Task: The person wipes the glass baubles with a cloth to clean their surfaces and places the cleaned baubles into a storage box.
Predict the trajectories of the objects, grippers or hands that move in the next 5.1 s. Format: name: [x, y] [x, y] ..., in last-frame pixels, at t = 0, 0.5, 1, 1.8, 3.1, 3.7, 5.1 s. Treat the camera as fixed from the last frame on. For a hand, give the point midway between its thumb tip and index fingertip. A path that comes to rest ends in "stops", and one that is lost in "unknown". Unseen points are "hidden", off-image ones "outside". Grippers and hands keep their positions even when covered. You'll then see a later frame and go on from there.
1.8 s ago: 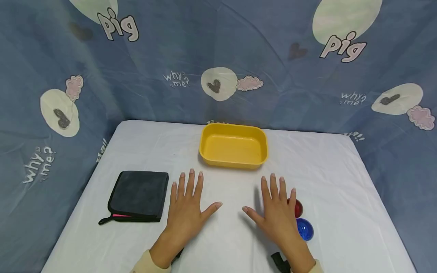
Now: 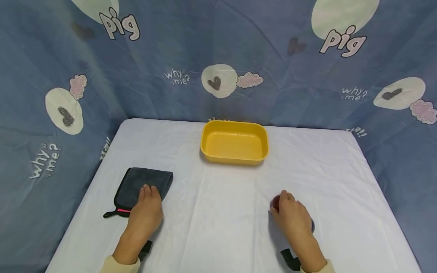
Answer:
dark gray folded cloth: [141, 189] [188, 193] [212, 200] [213, 193] [216, 187] [217, 182] [220, 179]
red glass bauble: [278, 203] [263, 207] [248, 199] [237, 192] [218, 193] [218, 183] [221, 183]
left hand: [149, 194] [179, 192] [198, 196] [207, 189] [207, 184] [206, 176] [210, 173]
right hand: [270, 203] [254, 203] [239, 194] [231, 184] [211, 190] [211, 183] [214, 180]

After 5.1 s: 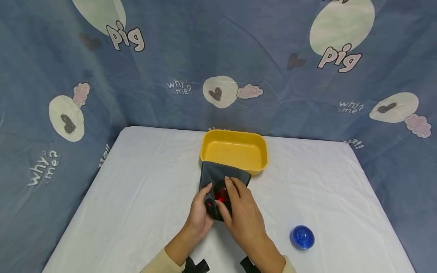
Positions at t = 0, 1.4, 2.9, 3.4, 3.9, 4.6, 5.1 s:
dark gray folded cloth: [221, 188] [221, 190] [222, 196] stops
right hand: [215, 189] [214, 192] [217, 194] [218, 194] [220, 191] [220, 196] [220, 192]

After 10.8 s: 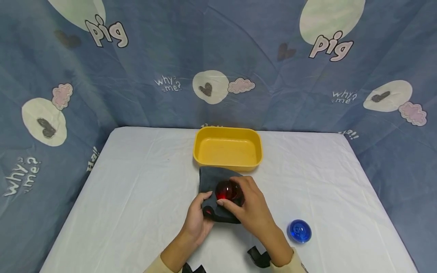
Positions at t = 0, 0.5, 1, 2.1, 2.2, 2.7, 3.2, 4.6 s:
red glass bauble: [227, 192] [223, 197] [224, 198] [221, 198] [221, 200] [228, 195] [229, 193] [228, 189]

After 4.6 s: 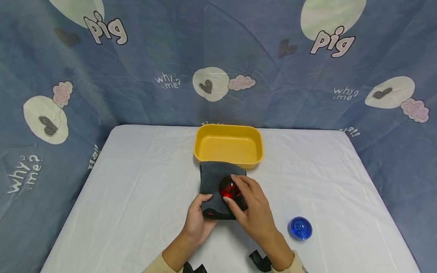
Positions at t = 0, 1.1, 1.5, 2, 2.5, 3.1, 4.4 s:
red glass bauble: [229, 187] [224, 189] [226, 187] [222, 186] [221, 187] [220, 188] [224, 189]

